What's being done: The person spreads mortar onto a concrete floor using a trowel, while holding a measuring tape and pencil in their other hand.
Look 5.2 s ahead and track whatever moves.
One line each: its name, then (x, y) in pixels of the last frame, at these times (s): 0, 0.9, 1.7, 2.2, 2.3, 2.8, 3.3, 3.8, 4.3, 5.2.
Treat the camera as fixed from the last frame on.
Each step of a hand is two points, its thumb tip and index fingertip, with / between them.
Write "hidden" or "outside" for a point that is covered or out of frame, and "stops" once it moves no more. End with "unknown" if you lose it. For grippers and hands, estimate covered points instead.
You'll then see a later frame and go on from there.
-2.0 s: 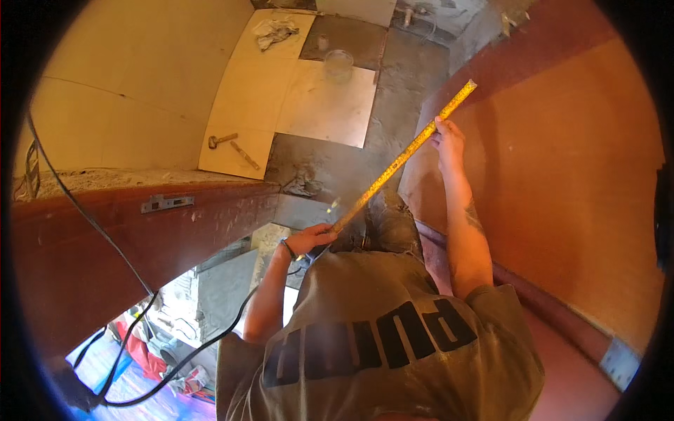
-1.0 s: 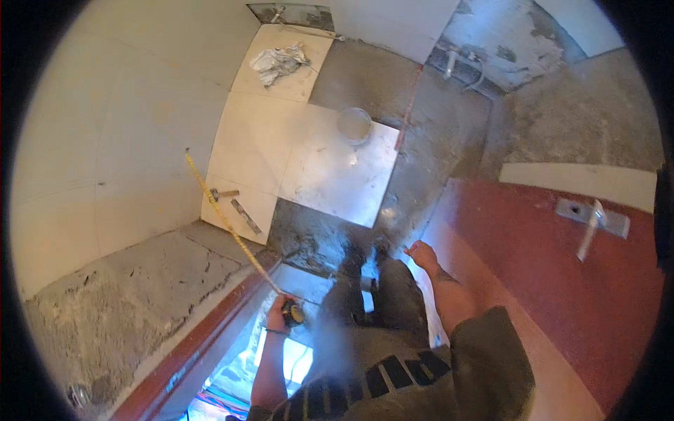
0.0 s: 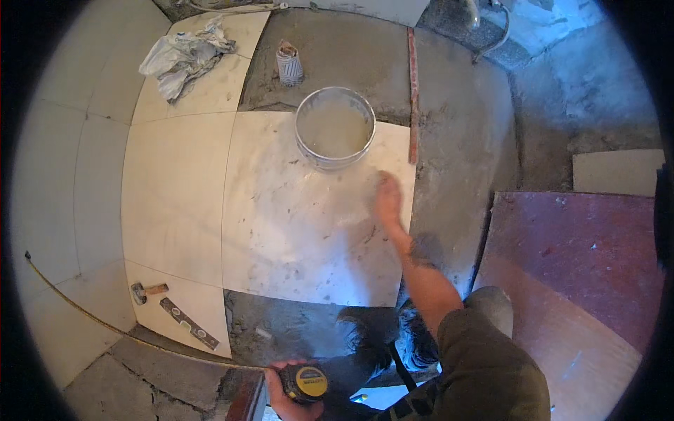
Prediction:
yellow and black tape measure: (304, 383) (323, 363) hidden hidden hidden hidden outside outside outside outside
long reddish wooden strip: (414, 95) (426, 68) outside hidden hidden hidden hidden hidden hidden hidden
left hand: (265, 369)/(282, 363) (282, 350)/(298, 337) unknown
right hand: (382, 179)/(382, 168) (421, 166)/(434, 172) outside outside outside (529, 416)/(538, 391) outside/(565, 420) outside (559, 382)/(547, 383) (365, 130)/(374, 141)

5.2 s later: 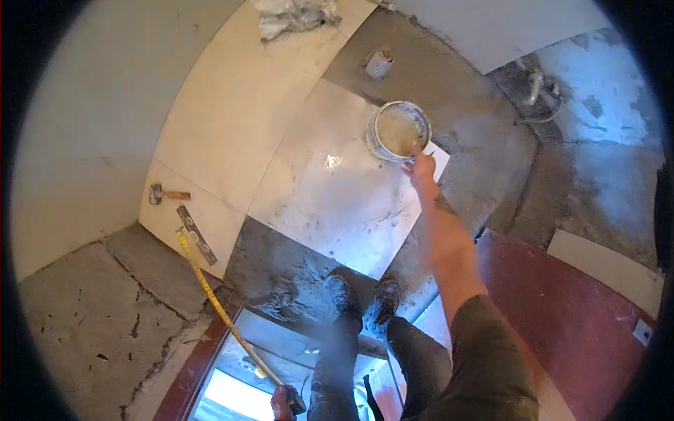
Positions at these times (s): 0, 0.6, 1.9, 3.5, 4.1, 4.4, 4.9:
yellow and black tape measure: (294, 400) (306, 397) (298, 394) (414, 236) (439, 295) (432, 336) (327, 415)
small bucket with yellow label: (398, 133) (379, 117) (334, 101) stops
left hand: (281, 384)/(289, 387) (295, 384)/(305, 386) (283, 378)/(292, 378) (417, 216)/(418, 223) (437, 267)/(440, 274) (452, 314)/(450, 315) (331, 407)/(341, 392)
right hand: (413, 141)/(414, 151) (396, 129)/(400, 126) (361, 204)/(369, 192) (461, 193)/(456, 194) (451, 253)/(436, 251) (448, 304)/(433, 289) (352, 377)/(334, 363)

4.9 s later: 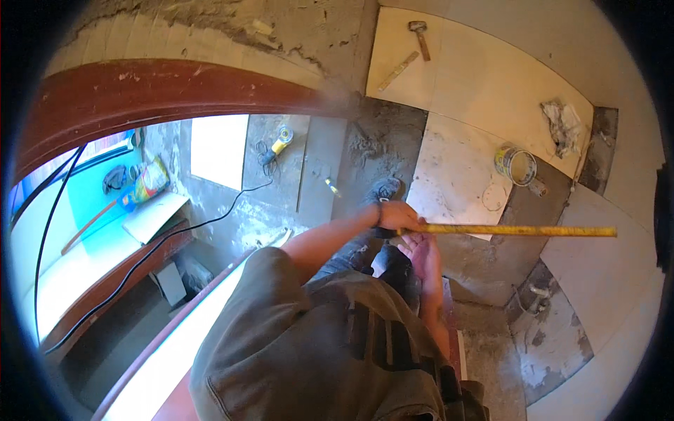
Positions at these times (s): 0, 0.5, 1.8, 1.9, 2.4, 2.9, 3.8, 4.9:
yellow and black tape measure: (388, 228) (289, 221) (412, 231) (413, 227) (426, 226) (450, 186) (447, 174) (452, 184)
trowel with yellow and blue handle: (332, 186) (333, 188) (417, 250) (423, 250) (456, 272) (435, 258) (442, 252) (414, 244)
left hand: (410, 229)/(417, 229) (302, 213)/(298, 216) (420, 222)/(416, 223) (422, 215)/(418, 218) (438, 214)/(435, 215) (463, 179)/(463, 181) (461, 168)/(462, 174) (465, 177)/(467, 182)
right hand: (435, 231)/(423, 217) (336, 191)/(339, 188) (420, 257)/(422, 257) (427, 258)/(430, 257) (457, 274)/(460, 275) (436, 261)/(438, 259) (445, 254)/(445, 255) (420, 251)/(421, 252)

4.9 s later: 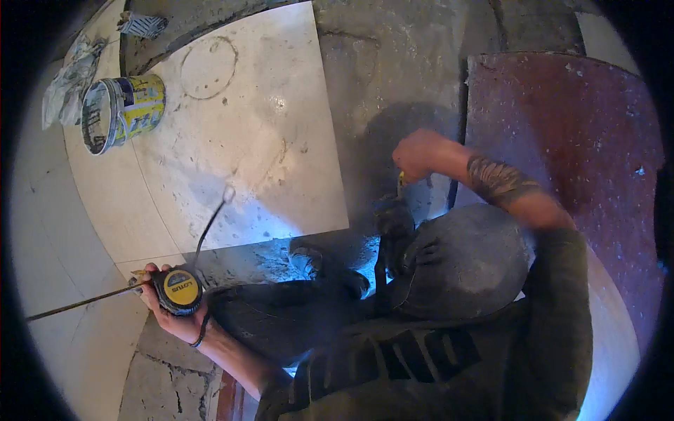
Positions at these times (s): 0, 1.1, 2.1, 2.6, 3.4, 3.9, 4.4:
yellow and black tape measure: (178, 290) (197, 324) (198, 311) (193, 308) (198, 316) (174, 270) (164, 261)
trowel with yellow and blue handle: (399, 189) outside (409, 22) (445, 134) (420, 2) (429, 192) (359, 133)
left hand: (147, 287)/(147, 274) (165, 326)/(164, 309) (165, 311)/(166, 296) (160, 309)/(160, 295) (166, 318)/(166, 301) (144, 270)/(146, 254) (139, 257)/(142, 246)
right hand: (411, 177)/(413, 164) outside (420, 16)/(428, 15) (447, 136)/(451, 125) (425, 6)/(430, 2) (426, 185)/(428, 186) (368, 138)/(370, 133)

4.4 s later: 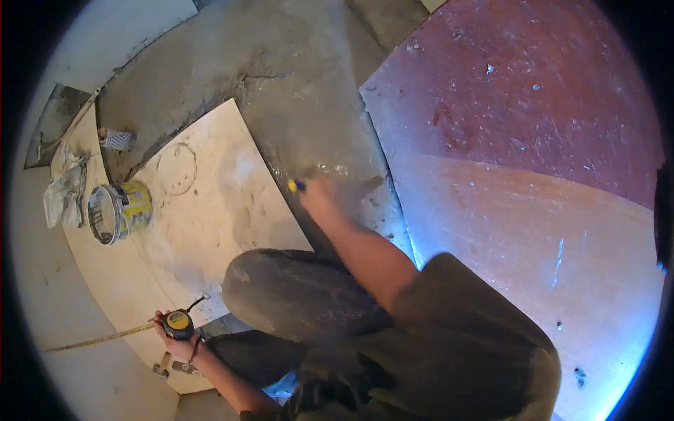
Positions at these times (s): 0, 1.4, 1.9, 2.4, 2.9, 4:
yellow and black tape measure: (177, 324) (169, 285) (157, 321) (148, 352) (188, 384) hidden
trowel with yellow and blue handle: (298, 186) (312, 96) (294, 63) (303, 72) (281, 32) (190, 58)
left hand: (155, 322)/(156, 313) (147, 285)/(148, 275) (136, 325)/(132, 313) (131, 358)/(126, 347) (171, 394)/(166, 385) outside
right hand: (305, 187)/(306, 183) (312, 105)/(323, 99) (299, 65)/(304, 60) (302, 72)/(310, 69) (277, 40)/(283, 41) (175, 50)/(180, 57)

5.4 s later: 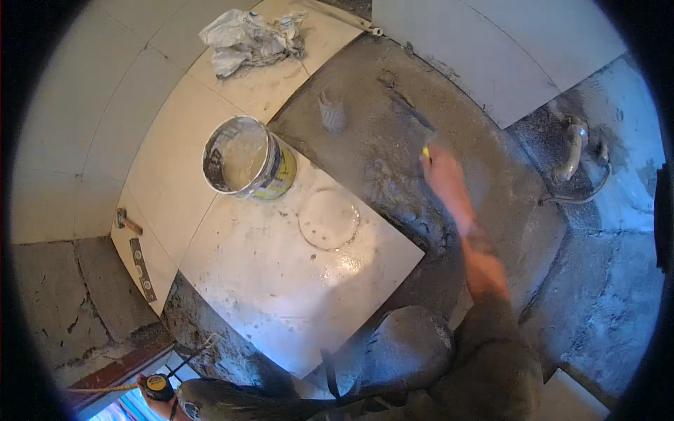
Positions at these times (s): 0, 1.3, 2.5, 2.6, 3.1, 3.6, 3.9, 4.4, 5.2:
yellow and black tape measure: (158, 386) (228, 404) (193, 368) (182, 372) (148, 373) (154, 380) (160, 379) (160, 377) (161, 372)
trowel with yellow and blue handle: (424, 140) (463, 292) (457, 150) (463, 147) (435, 136) (432, 108) (413, 102) (433, 63) (457, 231)
left hand: (139, 381)/(137, 370) (199, 381)/(206, 379) (164, 355)/(168, 345) (154, 361)/(157, 349) (126, 368)/(123, 351) (129, 375)/(125, 358) (137, 384)/(136, 369) (148, 389)/(146, 374) (134, 364)/(131, 345)
right hand: (422, 159)/(428, 155) (470, 284)/(466, 297) (461, 165)/(465, 157) (464, 163)/(470, 153) (445, 152)/(450, 152) (436, 124)/(441, 124) (410, 113)/(414, 116) (433, 77)/(437, 77) (460, 236)/(466, 227)

